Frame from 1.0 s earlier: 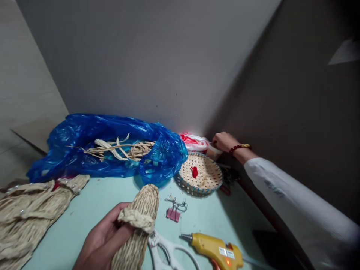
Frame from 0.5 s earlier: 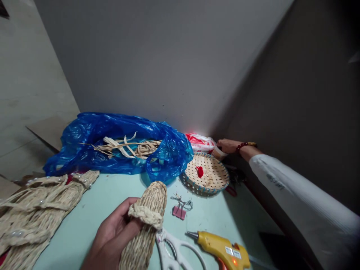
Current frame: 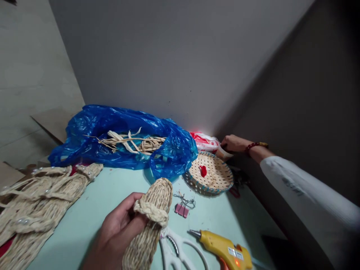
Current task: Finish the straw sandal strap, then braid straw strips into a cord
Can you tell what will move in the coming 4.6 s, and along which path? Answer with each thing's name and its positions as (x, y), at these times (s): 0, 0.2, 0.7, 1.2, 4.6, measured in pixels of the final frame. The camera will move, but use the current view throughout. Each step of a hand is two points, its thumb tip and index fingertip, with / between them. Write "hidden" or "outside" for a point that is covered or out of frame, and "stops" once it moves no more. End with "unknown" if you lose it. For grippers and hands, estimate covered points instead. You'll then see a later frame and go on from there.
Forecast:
woven straw sandal: (150, 224) (150, 231) (140, 258) (135, 269) outside
left hand: (159, 207)/(150, 198) (158, 213)/(151, 198) (149, 235)/(147, 211) (145, 250)/(142, 232) (151, 269)/(143, 249)
right hand: (217, 143)/(217, 141) (224, 140)/(225, 138) outside outside outside

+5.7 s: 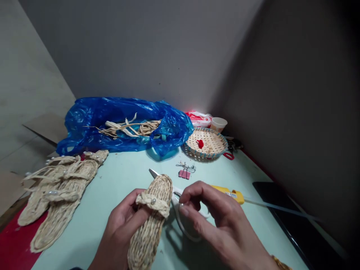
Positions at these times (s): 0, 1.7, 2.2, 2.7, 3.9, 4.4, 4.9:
woven straw sandal: (151, 221) (160, 223) (160, 222) (161, 223) (165, 220) (167, 220) (169, 220)
small pearl bead: (181, 205) (168, 217) (170, 219) (171, 219) hidden hidden hidden
left hand: (159, 202)/(155, 195) (163, 214)/(159, 206) (165, 215)/(160, 208) (166, 213)/(162, 207) (162, 217)/(160, 212) unknown
right hand: (183, 208)/(183, 210) (179, 221)/(173, 219) (174, 217)/(176, 223) (175, 219)/(176, 222) (171, 230)/(169, 221) (173, 231)/(173, 225) (180, 226)/(177, 210)

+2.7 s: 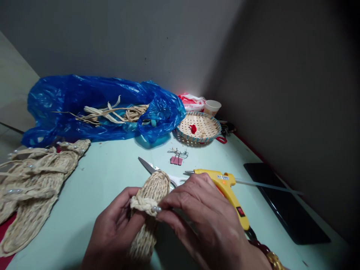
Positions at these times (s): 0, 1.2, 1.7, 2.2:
woven straw sandal: (149, 212) (153, 210) (154, 210) (156, 210)
right hand: (162, 209)/(164, 212) (158, 221)/(156, 212) (162, 221)/(161, 215) (167, 217)/(164, 199)

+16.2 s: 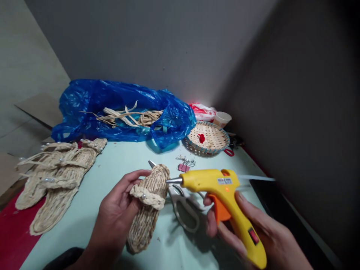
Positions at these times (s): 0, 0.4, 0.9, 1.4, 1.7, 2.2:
woven straw sandal: (148, 208) (152, 212) (152, 215) (152, 218) (154, 222) (156, 225)
yellow hot glue gun: (219, 186) (231, 181) (221, 185) stops
small pearl bead: (144, 197) (147, 203) (147, 203) (146, 202) (151, 205) (158, 210)
right hand: (237, 195)/(212, 214) (237, 186)/(221, 204) (230, 194)/(245, 220) (222, 267)/outside (208, 226)/(203, 229) (181, 212)/(183, 216)

